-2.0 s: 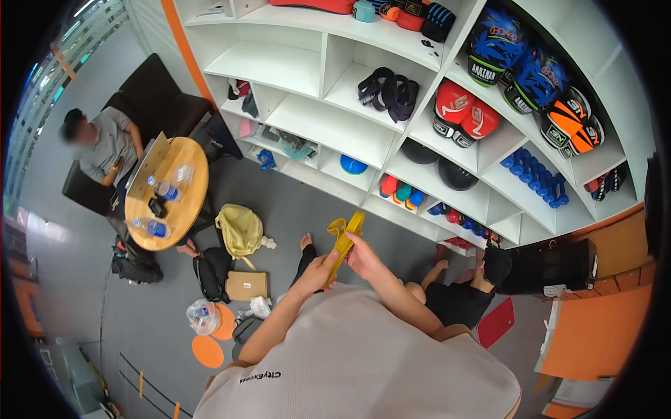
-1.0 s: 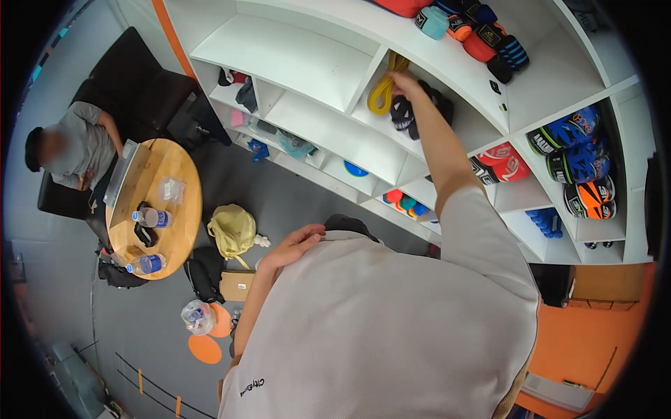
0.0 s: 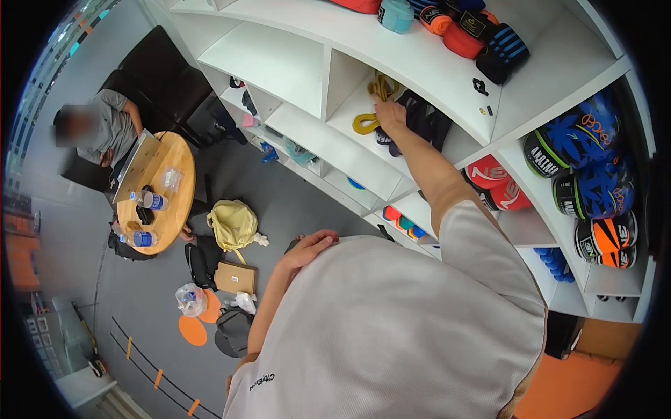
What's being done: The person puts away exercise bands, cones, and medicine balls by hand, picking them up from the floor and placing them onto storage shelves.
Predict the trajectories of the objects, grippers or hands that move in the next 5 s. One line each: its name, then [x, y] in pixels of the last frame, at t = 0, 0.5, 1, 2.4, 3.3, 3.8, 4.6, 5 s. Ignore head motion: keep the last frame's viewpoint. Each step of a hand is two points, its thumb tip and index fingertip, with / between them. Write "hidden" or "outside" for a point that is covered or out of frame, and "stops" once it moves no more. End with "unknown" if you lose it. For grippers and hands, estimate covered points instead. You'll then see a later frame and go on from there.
yellow resistance band: [374, 107] [359, 125] [364, 183] hidden hidden hidden hidden hidden
left hand: [331, 238]/[338, 236] [283, 309]/[287, 306] [362, 381]/[365, 376] outside outside outside outside outside
right hand: [378, 105]/[378, 96] [365, 103]/[376, 88] [293, 331]/[291, 328] outside outside outside outside outside

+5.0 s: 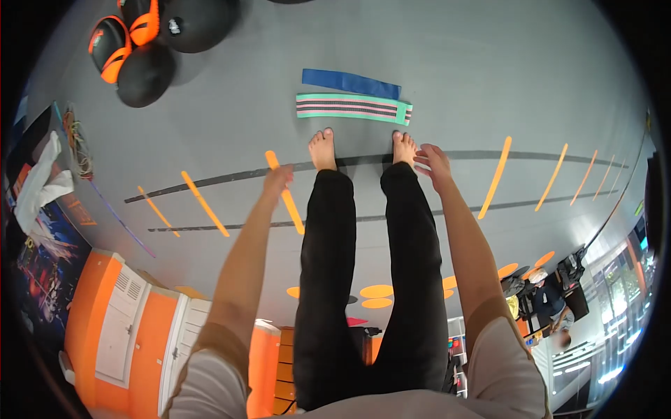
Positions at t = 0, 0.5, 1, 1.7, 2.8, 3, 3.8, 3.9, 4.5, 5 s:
blue loop band: [351, 82] [353, 83] [355, 121] outside outside outside [495, 411] [500, 407] [517, 390] [515, 386]
green striped fabric band: [353, 108] [356, 108] [376, 159] outside outside outside [487, 415] [493, 411] [513, 389] [505, 382]
left hand: [289, 162]/[291, 174] [323, 77]/[312, 83] [342, 151]/[332, 158] outside outside outside [489, 417]/[493, 414] [495, 412]/[500, 408] [524, 386]/[523, 382] [519, 384]/[519, 383]
right hand: [423, 145]/[421, 146] [393, 123]/[400, 123] [397, 189]/[391, 188] outside outside outside [492, 417]/[499, 409] [497, 413]/[504, 406] [514, 397]/[520, 392] [509, 389]/[513, 383]

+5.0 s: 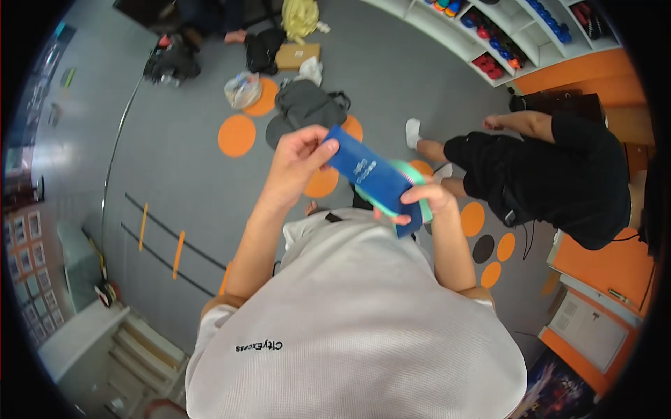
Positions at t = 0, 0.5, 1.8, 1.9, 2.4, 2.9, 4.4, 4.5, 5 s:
blue loop band: [371, 177] outside outside outside outside outside outside outside outside
green striped fabric band: [410, 181] [437, 28] outside outside outside outside outside stops
left hand: [336, 144]/[340, 147] outside outside outside outside outside outside outside outside
right hand: [408, 199]/[375, 189] [448, 38]/[434, 44] outside outside outside outside outside stops

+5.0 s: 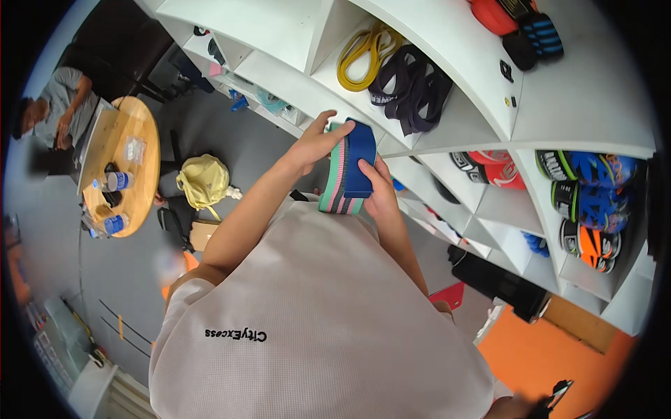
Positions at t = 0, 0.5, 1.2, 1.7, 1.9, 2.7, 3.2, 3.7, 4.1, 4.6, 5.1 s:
blue loop band: [359, 157] [377, 36] [356, 44] [356, 44] [356, 44] hidden hidden hidden hidden hidden hidden
green striped fabric band: [337, 178] [358, 50] [343, 65] [343, 65] [343, 65] hidden hidden hidden hidden hidden hidden
left hand: [355, 122]/[337, 117] [347, 159]/[356, 162] [378, 248]/[378, 244] [337, 254]/[335, 250] [318, 295]/[313, 291] [298, 370]/[299, 363] [351, 368]/[348, 366] outside outside outside outside
right hand: [362, 160]/[357, 144] [398, 20]/[379, 14] [377, 49]/[380, 45] [380, 233]/[378, 231] [358, 245]/[357, 244] [252, 315]/[254, 311] [227, 375]/[228, 373] [241, 407]/[241, 403] [243, 411]/[244, 407] outside outside

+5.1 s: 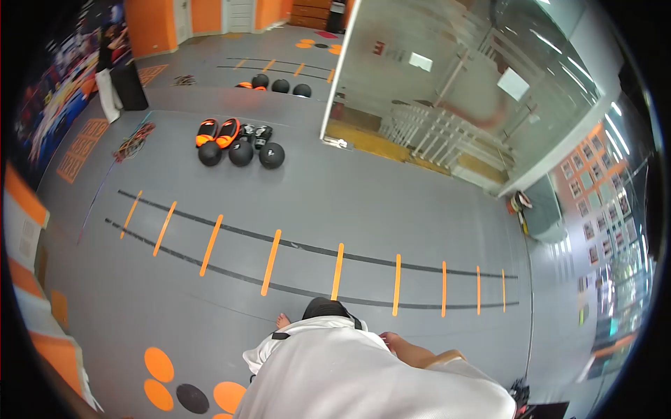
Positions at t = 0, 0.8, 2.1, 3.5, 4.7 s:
left hand: [241, 322]/[245, 323] [217, 248]/[222, 255] [196, 36]/[203, 34] [190, 113]/[187, 118] [266, 145]/[261, 149]
right hand: [379, 335]/[376, 337] [316, 187]/[313, 190] [301, 172]/[300, 177] [224, 111]/[226, 115] [283, 145]/[288, 151]

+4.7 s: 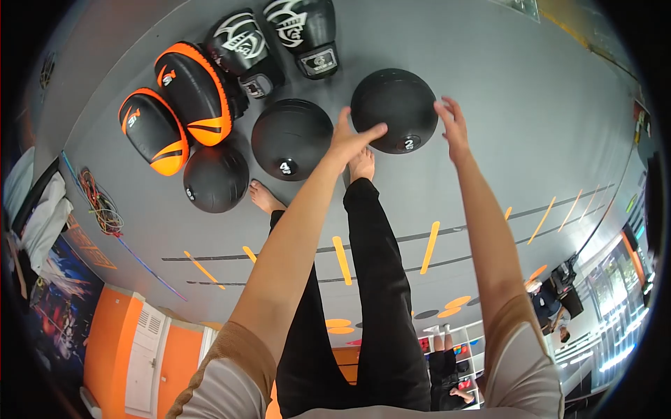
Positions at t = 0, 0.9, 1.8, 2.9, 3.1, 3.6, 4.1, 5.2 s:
black 2 kg medicine ball: [394, 110] [396, 219] hidden outside outside outside [458, 417] [483, 387]
left hand: [383, 131]/[350, 111] [355, 210]/[345, 194] unknown
right hand: [437, 103]/[447, 97] [451, 200]/[442, 178] unknown

